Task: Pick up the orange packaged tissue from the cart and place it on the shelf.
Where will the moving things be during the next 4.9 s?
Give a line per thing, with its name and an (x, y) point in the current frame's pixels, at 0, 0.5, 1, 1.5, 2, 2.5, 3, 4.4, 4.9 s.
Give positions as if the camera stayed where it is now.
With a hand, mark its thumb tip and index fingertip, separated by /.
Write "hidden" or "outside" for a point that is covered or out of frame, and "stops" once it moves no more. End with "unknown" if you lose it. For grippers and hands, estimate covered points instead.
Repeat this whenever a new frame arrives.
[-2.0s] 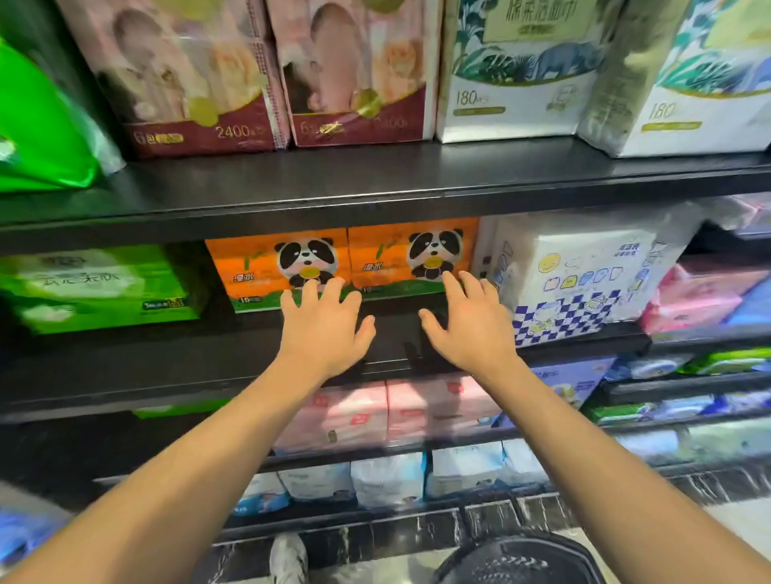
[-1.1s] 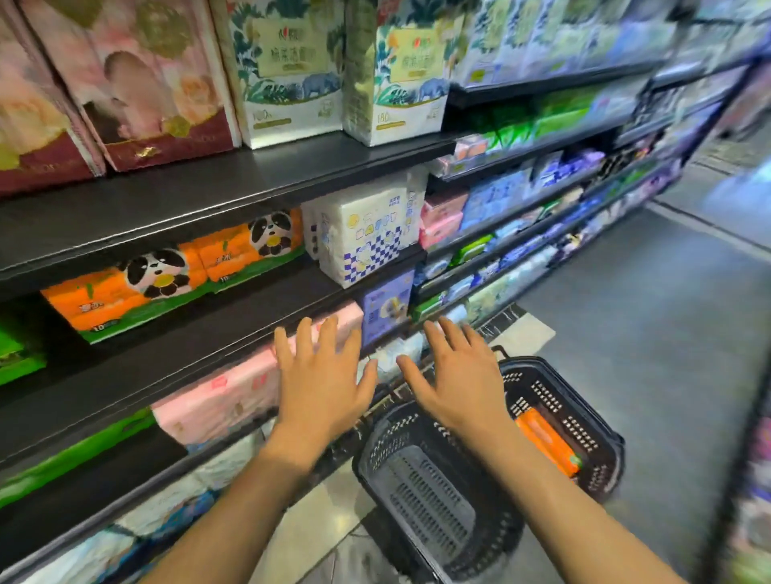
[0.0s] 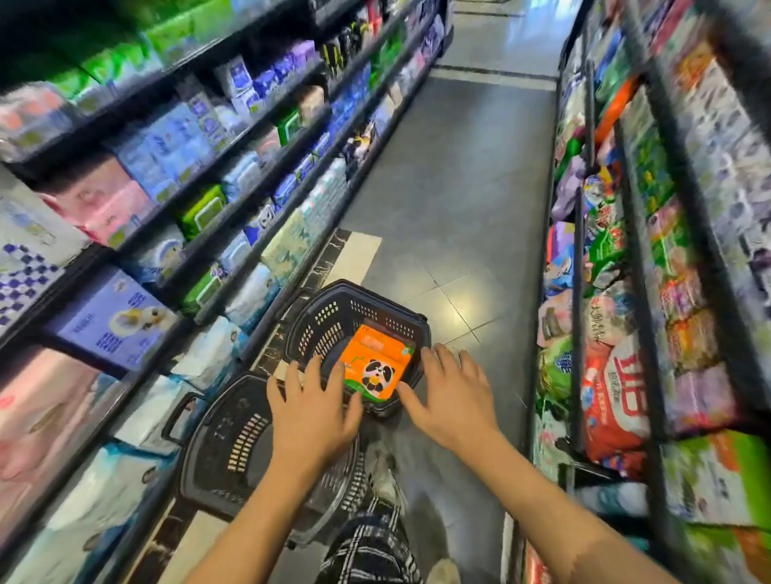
orange panda tissue pack: (376, 361) (376, 361) (373, 350) (375, 358) (370, 286) (379, 247) (272, 336) outside outside
left hand: (356, 400)/(335, 378) (352, 299)/(340, 291) (359, 338)/(347, 334) (353, 333)/(341, 343) (342, 265)/(317, 271) (351, 227)/(315, 236) (224, 347)/(175, 371) outside outside
right hand: (400, 383)/(426, 348) (372, 297)/(393, 290) (379, 342)/(395, 338) (391, 339)/(401, 347) (380, 257)/(400, 256) (398, 209)/(413, 190) (280, 290)/(287, 253) outside outside

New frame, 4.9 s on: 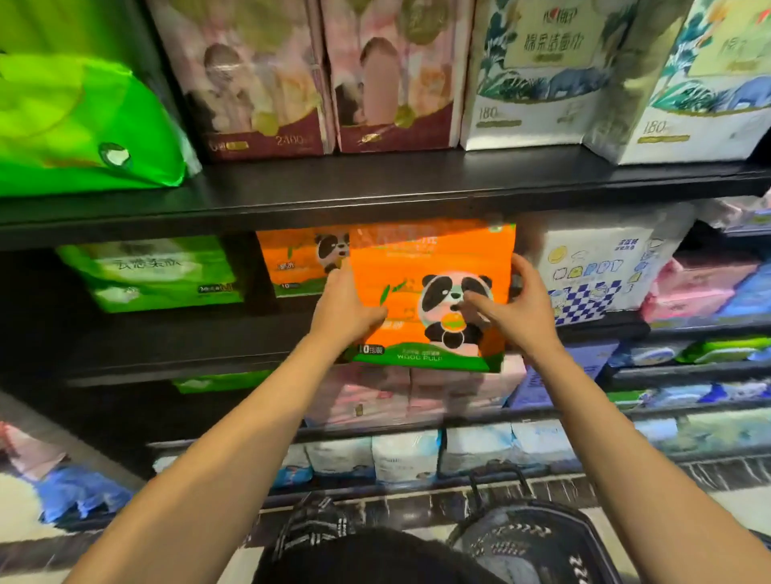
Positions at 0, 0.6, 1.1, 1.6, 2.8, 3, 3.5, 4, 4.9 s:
orange panda tissue pack: (431, 293) (441, 262) (441, 264) (441, 267) (461, 269) stops
left hand: (389, 310)/(366, 272) (405, 280)/(386, 274) (406, 276)/(386, 256) (407, 280)/(390, 270) outside outside outside outside outside
right hand: (464, 294)/(495, 258) (474, 266)/(499, 257) (465, 271)/(485, 269) (482, 281)/(492, 273) outside outside outside outside outside

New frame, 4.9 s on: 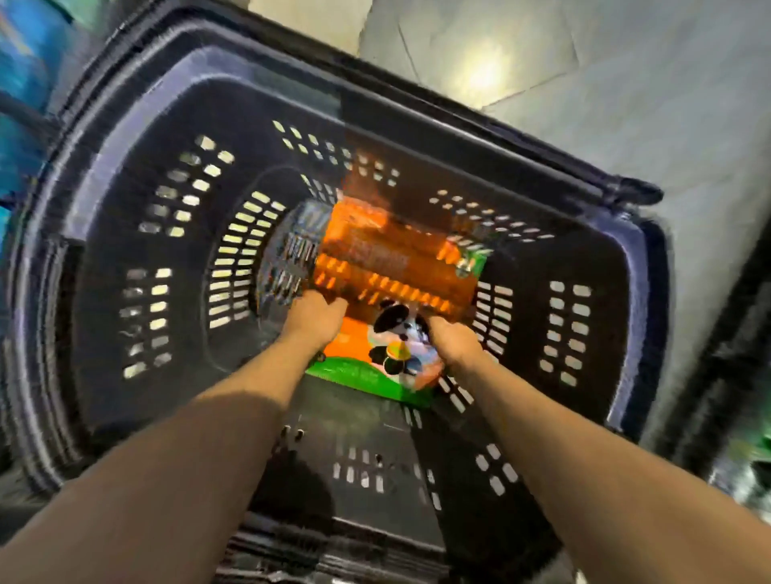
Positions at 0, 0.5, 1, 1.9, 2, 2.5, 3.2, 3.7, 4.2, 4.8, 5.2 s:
orange panda tissue pack: (392, 299) (454, 340) hidden hidden hidden hidden hidden hidden hidden hidden hidden
left hand: (339, 301)/(314, 308) (340, 342)/(254, 342) unknown
right hand: (424, 319)/(422, 340) (564, 352)/(611, 316) unknown

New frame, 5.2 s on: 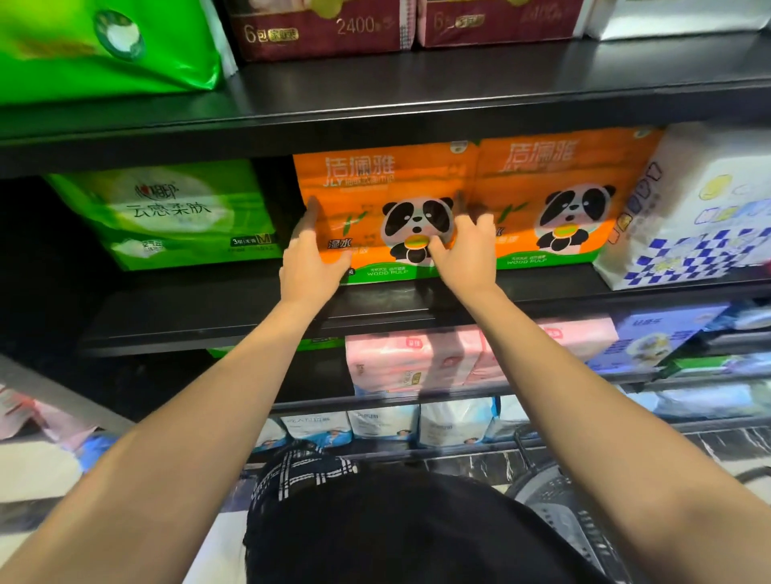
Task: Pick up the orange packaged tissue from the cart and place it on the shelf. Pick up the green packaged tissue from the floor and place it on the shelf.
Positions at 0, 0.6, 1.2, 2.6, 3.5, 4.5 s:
orange panda tissue pack: (385, 213) (406, 222) (406, 222) hidden hidden hidden
left hand: (351, 247)/(312, 200) (348, 252)/(311, 235) (20, 538)/outside outside outside outside
right hand: (434, 240)/(449, 238) (454, 229)/(468, 214) (131, 441)/(188, 368) outside outside outside

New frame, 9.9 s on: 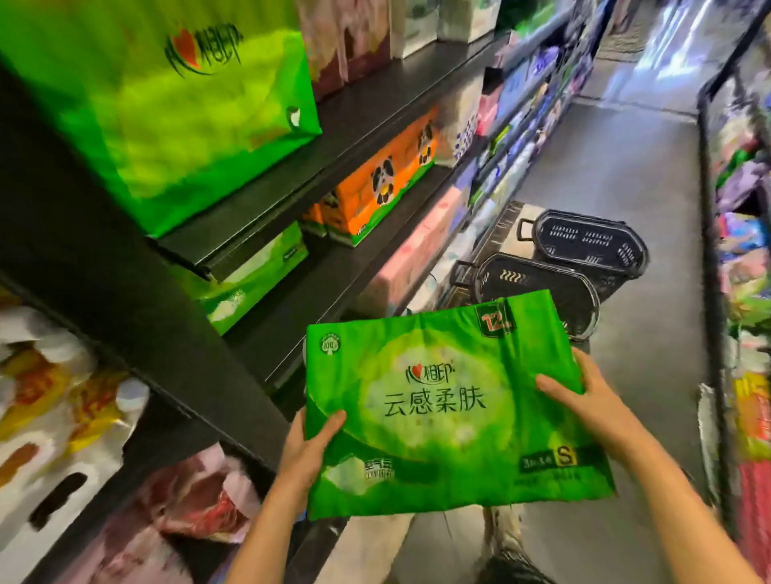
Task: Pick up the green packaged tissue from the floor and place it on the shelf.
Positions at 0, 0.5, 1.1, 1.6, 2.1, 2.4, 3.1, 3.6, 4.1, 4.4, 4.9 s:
green tissue pack: (448, 407) (421, 318) (387, 365) (338, 340) (315, 337) (312, 342) (320, 340) (335, 337) (335, 337) (335, 337) hidden
left hand: (348, 410)/(327, 398) (375, 356)/(321, 380) (376, 390)/(340, 421) (316, 371)/(281, 387) (299, 370)/(267, 382) (287, 372)/(268, 383) (291, 370)/(276, 389) (368, 389)/(343, 403) (406, 574)/outside outside unknown
right hand: (529, 379)/(544, 354) (472, 271)/(467, 247) (414, 327)/(408, 308) (366, 306)/(368, 287) (350, 311)/(356, 292) (347, 310)/(356, 291) (351, 304)/(357, 300) (399, 315)/(389, 299) (441, 453)/(403, 415) outside unknown

